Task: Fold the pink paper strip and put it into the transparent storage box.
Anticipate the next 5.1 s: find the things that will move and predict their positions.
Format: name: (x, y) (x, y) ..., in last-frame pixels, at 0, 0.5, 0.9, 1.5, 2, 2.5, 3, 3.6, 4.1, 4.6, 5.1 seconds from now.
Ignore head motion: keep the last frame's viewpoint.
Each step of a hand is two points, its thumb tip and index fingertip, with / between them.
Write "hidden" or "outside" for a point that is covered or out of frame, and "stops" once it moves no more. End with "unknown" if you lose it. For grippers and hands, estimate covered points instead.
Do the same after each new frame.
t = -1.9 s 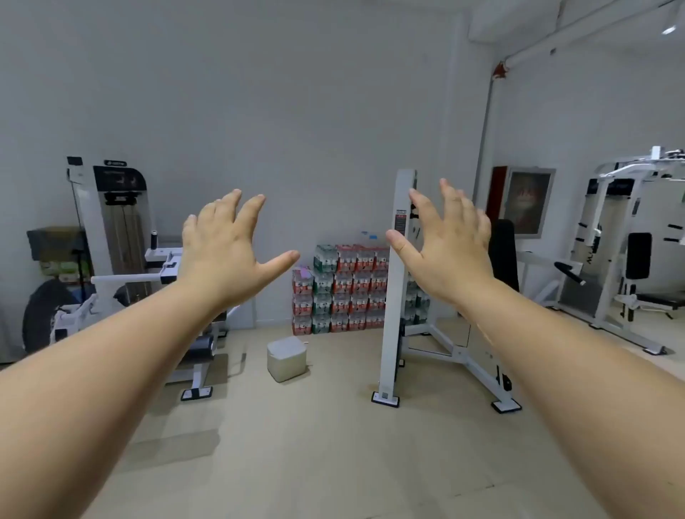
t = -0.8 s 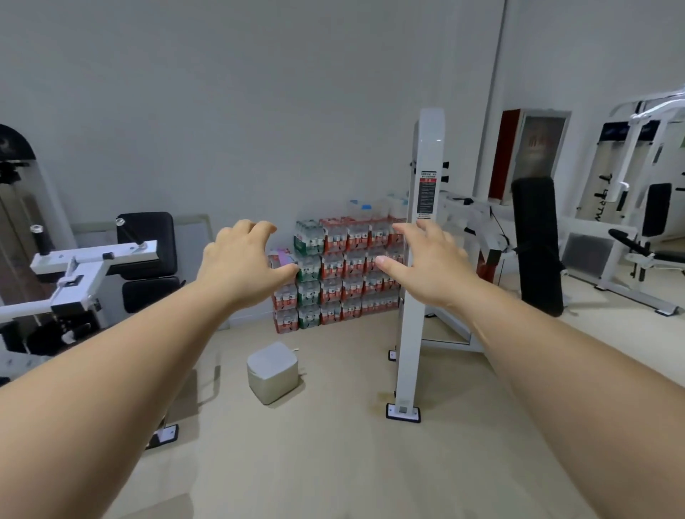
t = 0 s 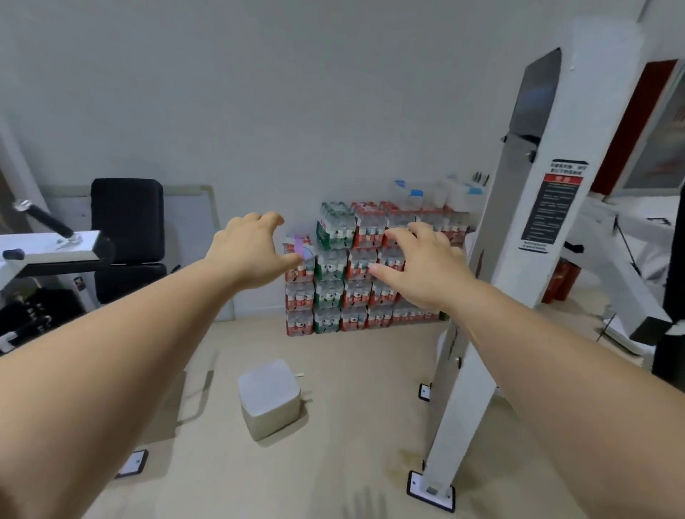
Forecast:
pink paper strip: (300, 247) (300, 247) (300, 247) (300, 247) (300, 247) (300, 247) (300, 247) (298, 243) (305, 213) (334, 194) (369, 194)
left hand: (303, 252)/(281, 219) (323, 212)/(313, 197) (335, 204)/(323, 193) (318, 205)/(310, 200) (301, 211)/(292, 210) (296, 222)/(290, 223) (295, 237)/(295, 236) (295, 233)/(291, 233) (302, 207)/(303, 207) (335, 191)/(332, 192) (366, 190)/(366, 191)
right hand: (370, 262)/(389, 228) (365, 217)/(379, 204) (364, 203)/(370, 196) (339, 203)/(342, 200) (311, 207)/(312, 207) (304, 221)/(304, 223) (305, 236)/(301, 237) (304, 234)/(298, 235) (308, 204)/(310, 208) (335, 189)/(335, 190) (372, 189)/(372, 187)

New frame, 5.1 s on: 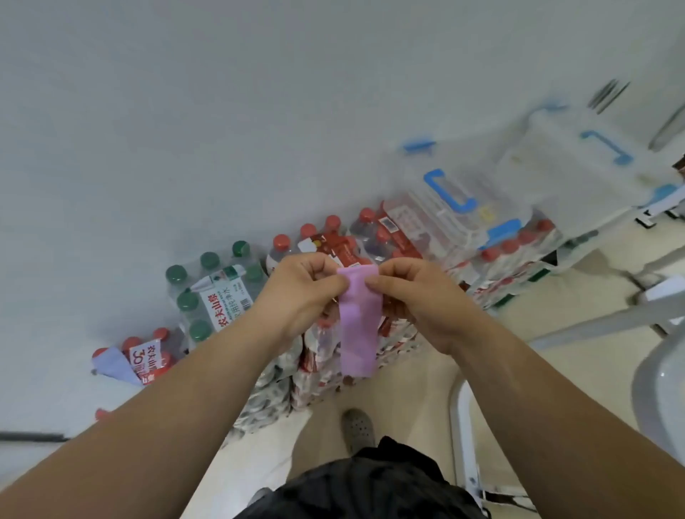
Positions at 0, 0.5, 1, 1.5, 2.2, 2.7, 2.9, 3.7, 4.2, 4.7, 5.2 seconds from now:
pink paper strip: (360, 321) (360, 282) (355, 269) (349, 266) stops
white paper strip: (180, 415) (180, 415) (180, 415) (180, 415) (143, 401) (145, 400) (123, 401) (163, 359) (330, 325) (329, 295) (325, 284)
left hand: (340, 284)/(338, 291) (330, 242)/(332, 243) (308, 230)/(307, 221) (110, 322)/(115, 318) (54, 397)/(65, 399) (80, 385)/(88, 389) (68, 391)/(56, 397) (130, 340)/(127, 342) (291, 285)/(294, 284) (296, 252)/(299, 252) (290, 238)/(291, 237)
right hand: (367, 283)/(369, 290) (349, 239)/(347, 239) (333, 227)/(333, 213) (150, 296)/(150, 286) (106, 386)/(105, 386) (101, 386)/(106, 391) (100, 387)/(99, 394) (165, 355)/(167, 365) (324, 297)/(331, 306) (323, 263)/(328, 268) (319, 248)/(320, 246)

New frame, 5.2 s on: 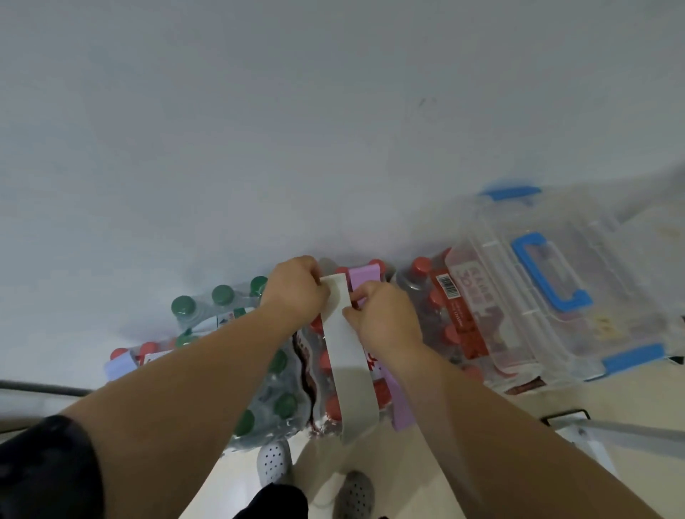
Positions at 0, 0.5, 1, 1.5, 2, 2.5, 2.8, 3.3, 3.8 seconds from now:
white paper strip: (348, 356) (335, 346) stops
light blue paper strip: (121, 367) (121, 367) (121, 367) (128, 410) (120, 422) (77, 453) (109, 479) (221, 487) (243, 396)
left hand: (318, 284)/(319, 282) (210, 333)/(196, 346) (36, 405)/(23, 417) (92, 371)/(96, 363) (100, 374)/(107, 369) (69, 420)/(67, 416) (102, 457)/(90, 457) (164, 411)/(171, 404) (220, 329)/(217, 335)
right hand: (349, 305)/(352, 301) (257, 326)/(266, 326) (86, 377)/(106, 377) (127, 366)/(128, 358) (109, 370)/(110, 374) (81, 423)/(75, 432) (108, 457)/(104, 469) (196, 406)/(196, 409) (250, 330)/(247, 330)

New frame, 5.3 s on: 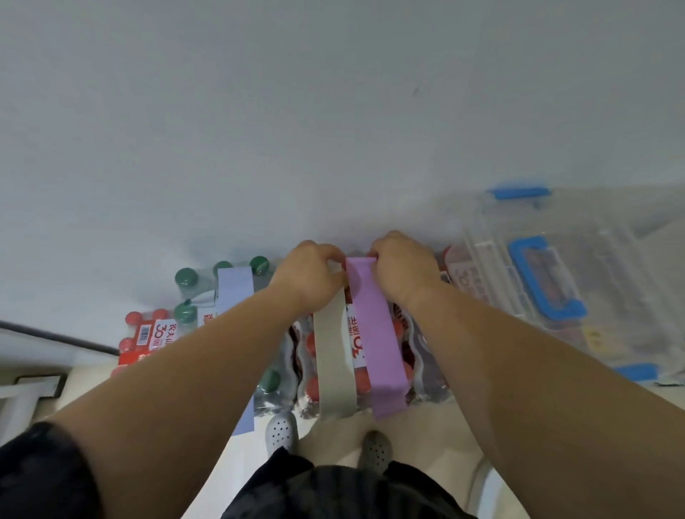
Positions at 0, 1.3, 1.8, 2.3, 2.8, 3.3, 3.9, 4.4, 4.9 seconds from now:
pink paper strip: (378, 335) (396, 470) outside outside outside outside outside outside outside
left hand: (346, 270)/(345, 257) (378, 428)/(382, 431) outside outside outside outside outside outside outside
right hand: (385, 259)/(376, 262) (411, 422)/(416, 423) outside outside outside outside outside outside outside

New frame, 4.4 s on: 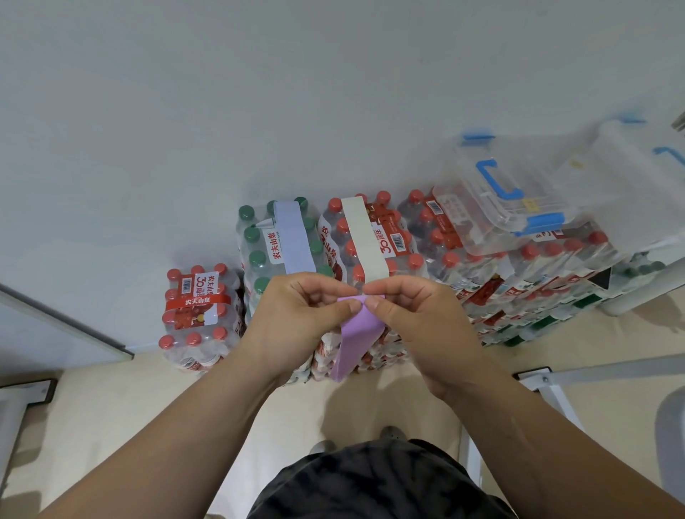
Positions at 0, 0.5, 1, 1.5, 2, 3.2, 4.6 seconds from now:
pink paper strip: (358, 336) (353, 327) (339, 331) (346, 324) (366, 324) (474, 247) (471, 230)
left hand: (354, 303)/(358, 292) (349, 297)/(352, 290) (344, 291)/(349, 284) (347, 293)/(351, 284) (359, 287)/(367, 278) (462, 210)/(459, 203) (447, 199)/(451, 189)
right hand: (370, 301)/(362, 290) (363, 292)/(359, 286) (359, 286)/(355, 281) (361, 288)/(355, 282) (374, 288)/(373, 280) (465, 205)/(466, 197) (463, 191)/(472, 184)

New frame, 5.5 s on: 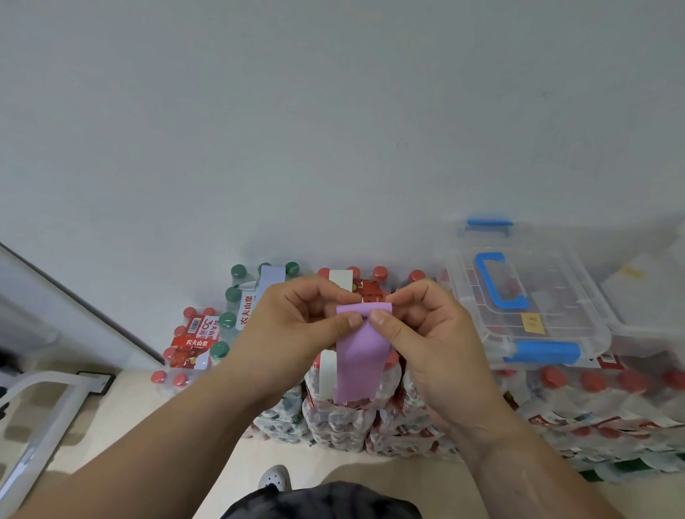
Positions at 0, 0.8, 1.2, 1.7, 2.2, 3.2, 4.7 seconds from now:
pink paper strip: (361, 353) (365, 341) (367, 347) (382, 340) (399, 337) (403, 326) (382, 310)
left hand: (353, 317)/(357, 304) (353, 308)/(356, 305) (357, 309)/(361, 300) (365, 297)/(368, 293) (382, 297)/(384, 285) (396, 289)/(402, 279) (370, 274)/(371, 266)
right hand: (373, 311)/(384, 308) (372, 316)/(385, 312) (371, 306)/(389, 303) (386, 300)/(402, 282) (395, 290)/(406, 287) (409, 286)/(419, 275) (400, 281)/(404, 296)

